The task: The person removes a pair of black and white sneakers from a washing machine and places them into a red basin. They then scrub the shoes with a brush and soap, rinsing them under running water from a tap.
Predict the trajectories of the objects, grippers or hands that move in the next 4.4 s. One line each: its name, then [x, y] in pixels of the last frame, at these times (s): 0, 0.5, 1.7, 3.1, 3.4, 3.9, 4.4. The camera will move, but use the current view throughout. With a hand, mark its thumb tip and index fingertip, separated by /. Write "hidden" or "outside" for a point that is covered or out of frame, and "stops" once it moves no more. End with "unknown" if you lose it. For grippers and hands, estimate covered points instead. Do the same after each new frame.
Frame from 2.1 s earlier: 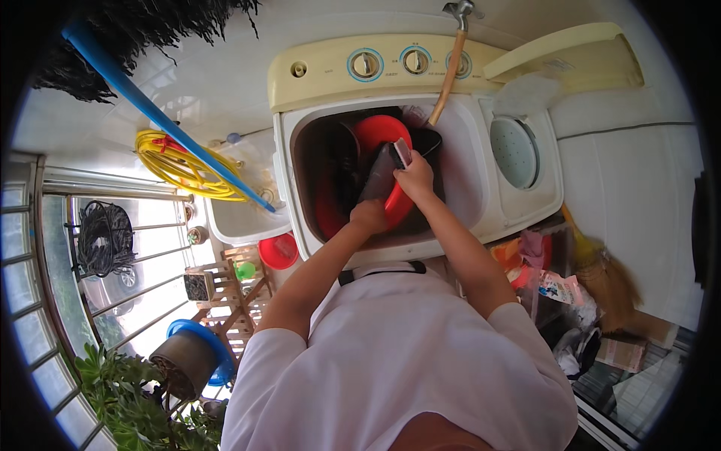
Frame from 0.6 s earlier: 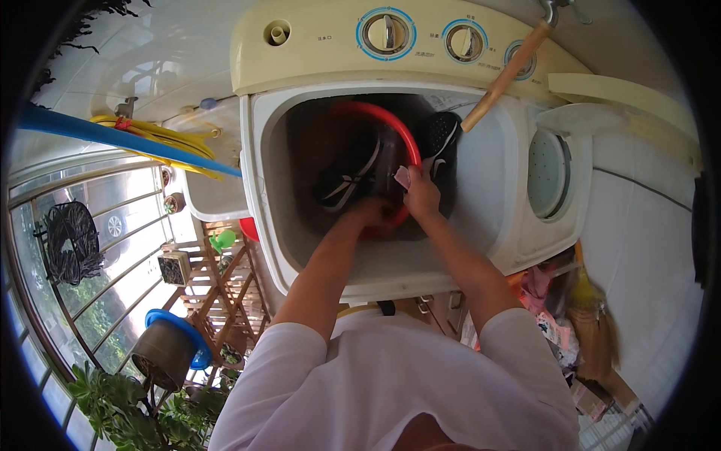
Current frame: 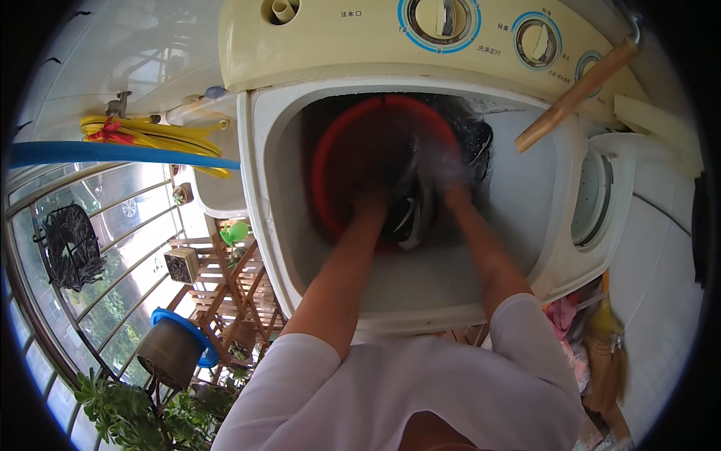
red plastic basin: [385, 169] [394, 176] [449, 230] [563, 274] [571, 264] [564, 277] [561, 268]
pink scrub brush with black bristles: [442, 186] [451, 190] [403, 200] [621, 351] [625, 361] [612, 361] [612, 351]
black and white sneaker: [406, 197] [381, 162] hidden hidden [415, 100] [406, 125] [437, 169]
left hand: [382, 201]/[377, 177] [396, 173]/[388, 166] [384, 259]/[411, 240] [469, 329]/[480, 313] [417, 145]/[415, 116] [392, 140]/[387, 114] [443, 163]/[427, 160]
right hand: [444, 190]/[443, 181] [443, 205]/[447, 182] [391, 214]/[413, 191] [604, 338]/[620, 324] [611, 346]/[622, 335] [600, 351]/[601, 341] [600, 342]/[599, 332]

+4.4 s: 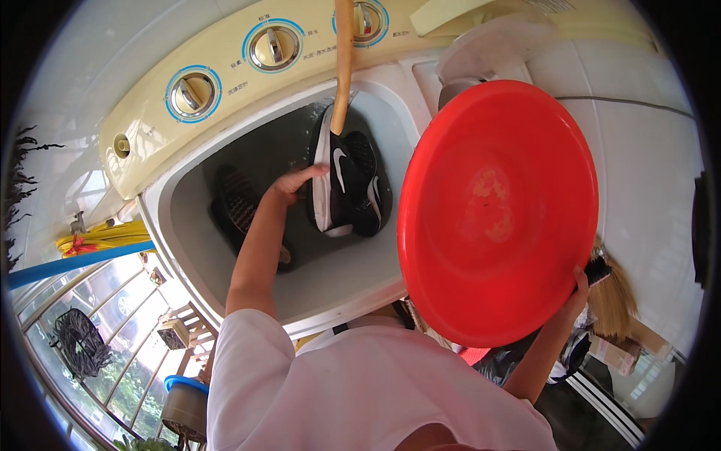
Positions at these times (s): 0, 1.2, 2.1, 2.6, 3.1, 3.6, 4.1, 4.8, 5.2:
red plastic basin: [498, 212] [478, 258] [408, 308] [324, 287] [324, 245] [310, 194] [316, 182] [304, 201] [289, 248]
pink scrub brush with black bristles: [596, 271] [599, 301] [524, 293] [479, 277] [471, 220] [394, 176] [386, 173] [407, 171] [424, 188]
black and white sneaker: [336, 175] [298, 202] [280, 162] [277, 202] [271, 182] stops
black and white sneaker: [365, 186] [320, 187] [345, 212] [345, 246] [320, 206] stops
left hand: [326, 169]/[324, 170] [306, 196]/[296, 188] [304, 314]/[270, 220] [334, 294]/[320, 240] [232, 202]/[232, 196] [239, 170]/[239, 167] [252, 178]/[252, 179] [227, 202]/[217, 204] [200, 254]/[196, 248]
right hand: [575, 268]/[573, 257] [572, 296]/[582, 272] [487, 289]/[502, 267] [444, 282]/[450, 263] [440, 234]/[442, 217] [384, 195]/[390, 187] [381, 191]/[386, 179] [393, 194]/[392, 186] [404, 214]/[401, 195]

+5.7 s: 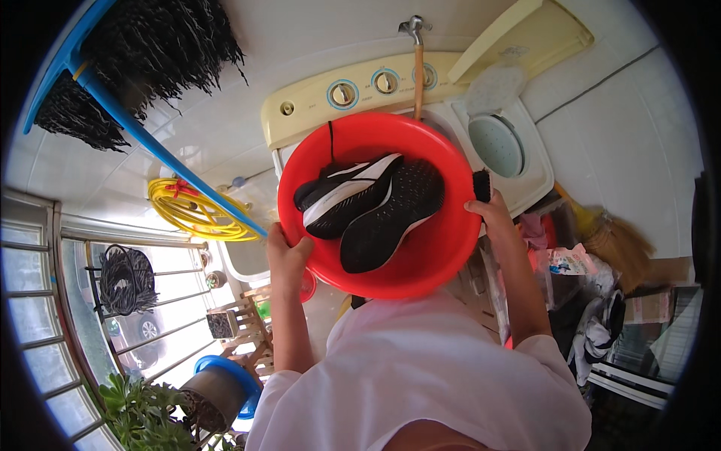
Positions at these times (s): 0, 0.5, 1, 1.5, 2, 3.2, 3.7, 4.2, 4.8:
red plastic basin: [380, 205] [373, 188] [372, 185] [373, 185] [373, 185] [363, 189] stops
pink scrub brush with black bristles: [482, 186] [458, 181] [456, 180] [419, 184] [417, 186] [528, 131] [493, 161] [477, 134] [475, 129]
black and white sneaker: [347, 196] [347, 196] [347, 196] [353, 170] [357, 167] [352, 189] stops
black and white sneaker: [391, 216] [391, 216] [391, 216] [386, 204] [382, 206] [495, 120] [475, 161] [459, 178] [461, 179]
left hand: [307, 235]/[297, 224] [317, 230]/[297, 226] [336, 195]/[315, 176] [352, 183]/[347, 168] [348, 183]/[339, 171] [294, 202]/[277, 173] stops
right hand: [466, 204]/[463, 188] [444, 193]/[449, 182] [442, 182]/[456, 169] [403, 198]/[415, 182] [400, 196]/[404, 189] [503, 123]/[517, 120] [485, 167]/[494, 153] [463, 146]/[470, 138] [465, 147]/[467, 139]

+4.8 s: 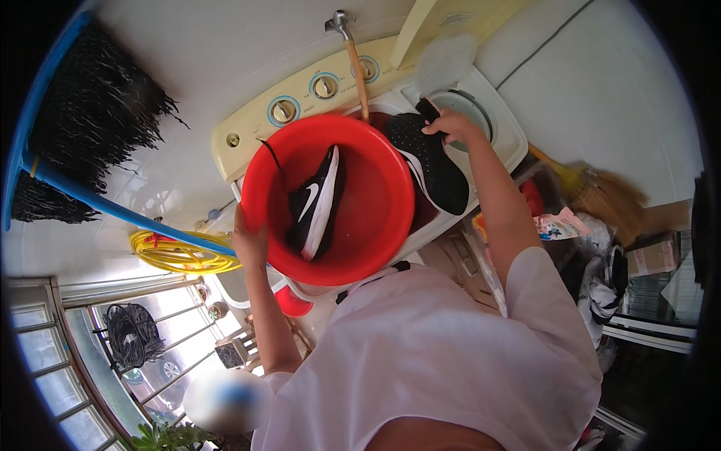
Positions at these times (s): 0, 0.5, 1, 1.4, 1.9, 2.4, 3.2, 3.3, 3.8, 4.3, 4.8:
red plastic basin: [327, 200] [315, 206] [318, 208] [317, 209] [323, 202] [323, 202] [323, 202] [323, 202] [325, 202] [342, 195] [339, 193]
pink scrub brush with black bristles: [428, 110] [422, 123] [395, 109] [373, 137] [384, 129] [404, 152] [411, 163] [408, 149] [414, 174] [432, 151] [423, 154]
black and white sneaker: [427, 163] [415, 171] [427, 160] [418, 183] [414, 174] [420, 186] [417, 179] [418, 191] hidden hidden hidden
left hand: [261, 223]/[238, 201] [255, 242]/[245, 228] [249, 237]/[243, 223] [248, 231]/[241, 217] [290, 197]/[265, 186] [324, 215]/[287, 212] [325, 214]/[288, 213] [326, 214]/[289, 214] [267, 233]/[240, 215] [281, 234]/[254, 219] [278, 230]/[254, 213]
right hand: [422, 131]/[422, 122] [411, 137]/[421, 126] [407, 127]/[407, 115] [388, 146]/[389, 135] [386, 140]/[397, 129] [404, 164]/[413, 153] [404, 171]/[419, 164] [403, 163]/[417, 157] [399, 180]/[409, 176] [414, 164]/[423, 147] [410, 165]/[419, 157]

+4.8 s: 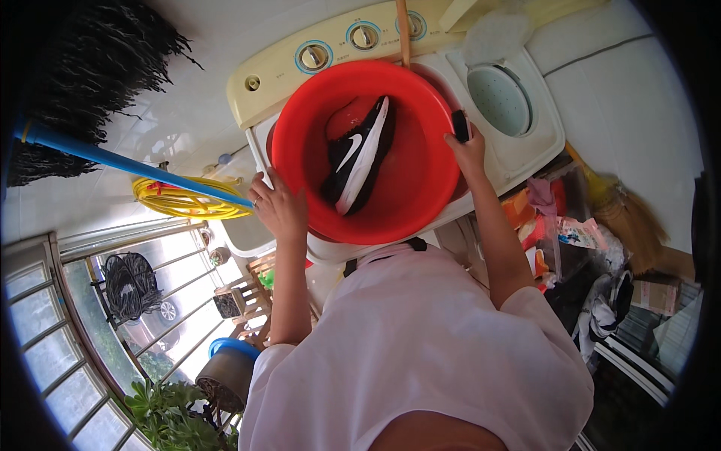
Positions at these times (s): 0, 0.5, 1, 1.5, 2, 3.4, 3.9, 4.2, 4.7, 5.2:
pink scrub brush with black bristles: [461, 126] [412, 132] [403, 130] [390, 104] [375, 115] [390, 122] [400, 129] [376, 138] [358, 141] [390, 116]
left hand: [294, 184]/[269, 164] [367, 164]/[346, 154] [359, 180]/[357, 165] [352, 172]/[338, 148] [351, 171]/[339, 152] [359, 183]/[343, 160] [376, 170]/[355, 169] [361, 162]/[351, 165] [347, 165]/[348, 163] [345, 162]/[348, 160]
right hand: [445, 135]/[456, 128] [395, 128]/[397, 140] [395, 139]/[405, 121] [384, 122]/[372, 105] [385, 137]/[365, 115] [393, 138]/[389, 114] [387, 138]/[407, 119] [379, 150]/[381, 116] [368, 157]/[354, 125] [386, 133]/[393, 107]

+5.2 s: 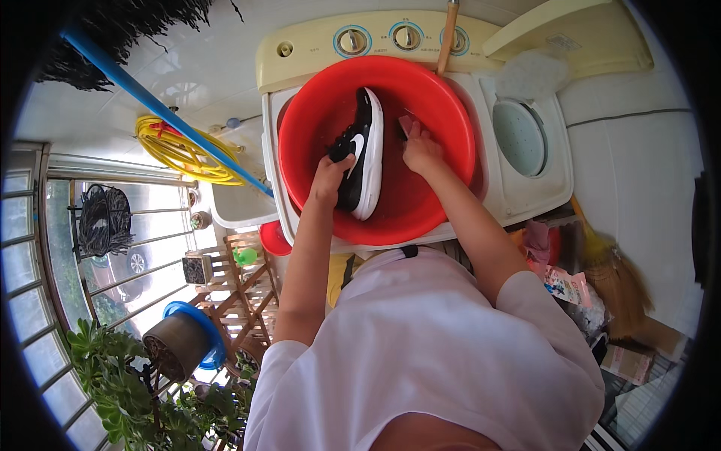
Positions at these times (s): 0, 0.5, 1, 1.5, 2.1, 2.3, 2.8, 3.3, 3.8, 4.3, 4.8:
pink scrub brush with black bristles: [408, 125] [416, 133] [386, 155] [385, 157] [393, 154] [391, 153] [395, 154] [395, 155] [401, 128] [388, 120] [391, 137]
black and white sneaker: [358, 153] [371, 151] [365, 145] [364, 146] [373, 151] [370, 153] [366, 152] [367, 154] [368, 153] [372, 156] [375, 151]
black insole with white logo: hidden hidden hidden hidden hidden hidden [360, 181] [323, 147] [327, 132] [324, 154] [324, 154]
left hand: [352, 155]/[355, 155] [366, 176]/[370, 164] [361, 167]/[350, 160] [364, 167]/[350, 160] [368, 163]/[354, 162] [366, 165]/[354, 165] [363, 167]/[342, 164] [305, 150]/[284, 157] [304, 144]/[298, 145] [362, 171]/[358, 133] [350, 171]/[355, 137]
right hand: [400, 140]/[413, 117] [396, 143]/[407, 138] [369, 171]/[389, 152] [372, 171]/[389, 152] [376, 173]/[389, 151] [375, 174]/[385, 153] [379, 173]/[385, 155] [377, 166]/[383, 150] [393, 140]/[412, 116] [383, 139]/[388, 113] [393, 148]/[389, 128]

